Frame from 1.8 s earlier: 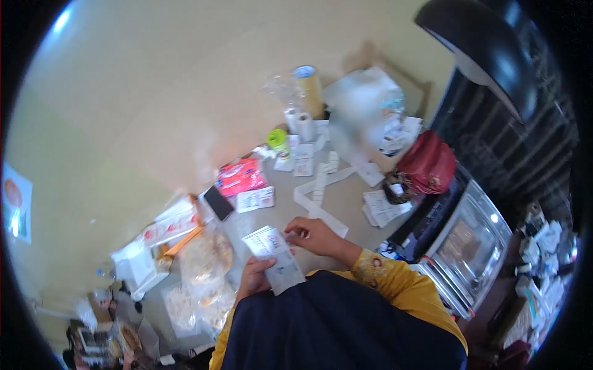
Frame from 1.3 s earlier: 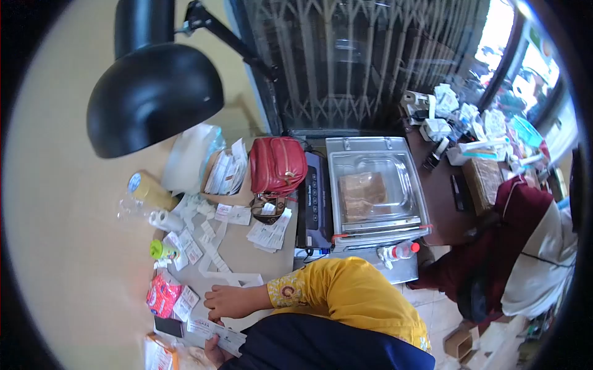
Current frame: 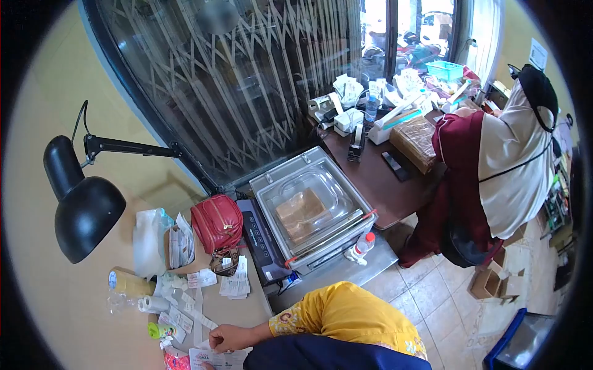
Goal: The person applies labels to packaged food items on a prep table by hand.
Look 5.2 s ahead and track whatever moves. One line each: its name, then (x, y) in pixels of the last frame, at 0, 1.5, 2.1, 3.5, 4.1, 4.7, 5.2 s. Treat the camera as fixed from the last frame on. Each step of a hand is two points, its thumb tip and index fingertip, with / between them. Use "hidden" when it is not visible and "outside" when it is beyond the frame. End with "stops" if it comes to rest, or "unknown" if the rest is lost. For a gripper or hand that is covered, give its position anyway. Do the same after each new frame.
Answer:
stack of white printed labels: (213, 361) (201, 363) (209, 367) stops
white printed label: hidden (204, 359) (215, 363) (230, 282) stops
left hand: (198, 351)/(208, 340) outside/(199, 355) outside/(199, 357) (195, 369)/(196, 353) outside/(201, 357) stops
right hand: (217, 353)/(216, 349) outside/(215, 367) (220, 360)/(218, 353) (233, 303)/(228, 292) (209, 352)/(208, 348) (205, 348)/(199, 347) (209, 348)/(203, 350)

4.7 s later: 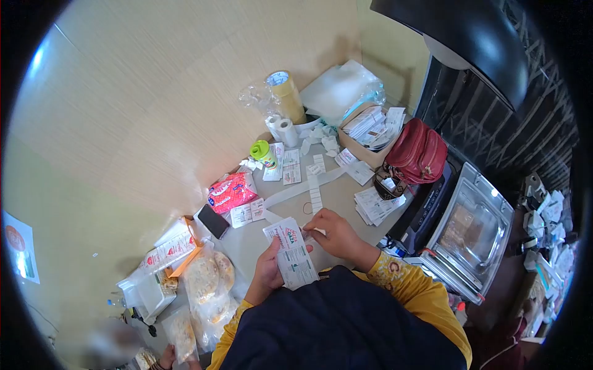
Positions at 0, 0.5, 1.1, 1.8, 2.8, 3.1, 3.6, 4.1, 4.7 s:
stack of white printed labels: (291, 253) (288, 253) (275, 240) (270, 240) (284, 261) (276, 262) hidden hidden hidden
white printed label: (291, 253) (288, 253) (277, 239) (279, 240) (326, 220) (379, 203) hidden hidden hidden
left hand: (274, 236)/(297, 232) (268, 237)/(292, 230) (255, 239)/(281, 227) (254, 240)/(276, 228) (282, 257)/(279, 244) (272, 260)/(270, 247) (303, 247)/(308, 232) (432, 275)/(438, 260) (431, 355)/(441, 339)
right hand: (311, 235)/(308, 229) (317, 241)/(310, 237) (283, 256)/(282, 253) (294, 249)/(300, 237) (332, 231)/(334, 231) (379, 214)/(378, 216) (371, 211)/(370, 212) (390, 287)/(387, 291) (371, 343)/(369, 342)

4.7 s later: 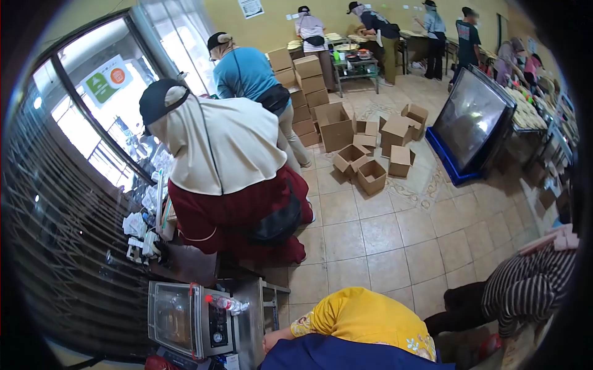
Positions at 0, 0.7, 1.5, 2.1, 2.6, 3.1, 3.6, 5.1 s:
left hand: (186, 355)/(185, 347) outside outside outside outside outside outside outside
right hand: (266, 356)/(269, 356) outside outside outside outside outside outside outside

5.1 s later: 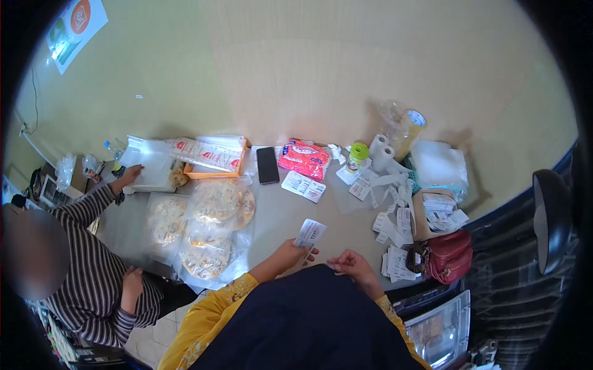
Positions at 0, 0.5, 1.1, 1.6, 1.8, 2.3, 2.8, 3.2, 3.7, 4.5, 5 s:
stack of white printed labels: (306, 240) (315, 257) (322, 246) (365, 206) (388, 199) stops
left hand: (308, 248)/(314, 246) (318, 264)/(323, 264) (329, 255)/(332, 252) (333, 229)/(334, 222) (330, 240)/(333, 233) (324, 258)/(329, 253) (289, 258)/(295, 253) (266, 259)/(272, 254) (264, 254)/(271, 249) (250, 260)/(259, 254) (243, 266)/(249, 261)
right hand: (337, 265)/(341, 262) (329, 260)/(332, 253) (337, 256)/(333, 248) (393, 216)/(403, 211) (384, 257)/(396, 251) (393, 270)/(391, 276) (399, 269)/(398, 273) (404, 266)/(404, 270) (369, 203)/(372, 199) (317, 186)/(316, 181) (393, 265)/(394, 260)

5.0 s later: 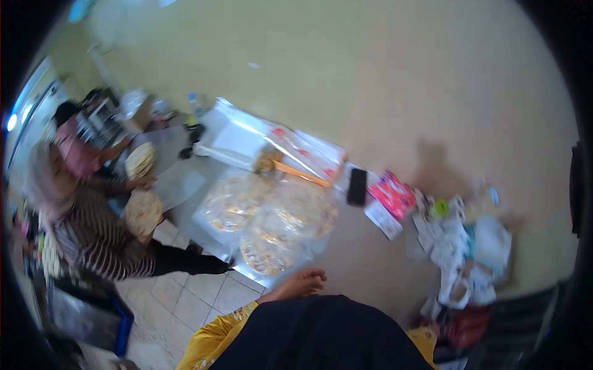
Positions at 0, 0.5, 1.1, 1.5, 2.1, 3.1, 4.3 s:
loose pile of white printed labels: hidden (372, 307) (351, 303) (323, 312) (263, 287) (214, 246) (212, 241)
white printed label: hidden (432, 317) (433, 314) (427, 306) (280, 283) (284, 232) (302, 194)
left hand: (320, 279)/(324, 276) (343, 288)/(349, 286) (353, 298)/(364, 294) (324, 305)/(333, 301) (270, 289)/(273, 281) (218, 253)/(225, 246) (216, 247)/(221, 239)
right hand: (425, 315)/(427, 311) (368, 317)/(374, 306) (413, 310)/(423, 309) (418, 307)/(418, 305) (281, 311)/(282, 305) (290, 240)/(289, 242) (295, 211)/(299, 202)

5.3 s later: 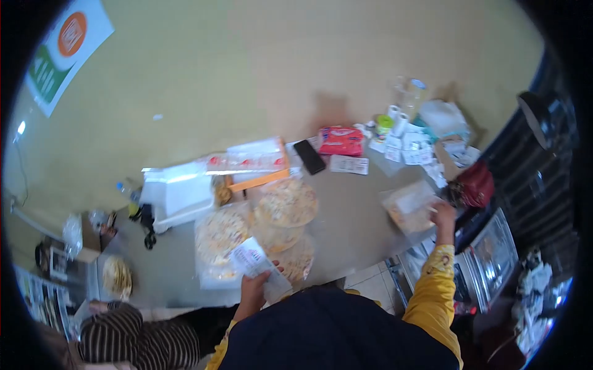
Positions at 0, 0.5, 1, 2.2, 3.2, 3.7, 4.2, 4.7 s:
loose pile of white printed labels: (259, 268) (257, 271) (257, 277) (280, 241) (294, 261) (300, 252) (283, 254) (262, 279)
white printed label: hidden hidden (254, 270) (311, 232) (312, 199) (376, 191) (423, 184) (410, 195)
pizza in clear plastic bag: (413, 208) (425, 205) stops
pizza in clear plastic bag: (289, 203) (289, 203) (289, 203) (289, 203) (302, 210) (401, 200) (422, 193) (410, 205)
left hand: (269, 273)/(267, 259) (268, 275)/(266, 265) (267, 280)/(266, 274) (280, 233)/(284, 225) (297, 256)/(305, 250) (303, 251)/(305, 238) (289, 253)/(288, 241) (273, 285)/(273, 275)
right hand: (433, 205)/(434, 201) (292, 249)/(291, 250) (270, 272)/(271, 270) (313, 241)/(313, 242) (320, 224)/(314, 219) (407, 190)/(404, 185) (440, 203)/(447, 196) (273, 275)/(274, 270)

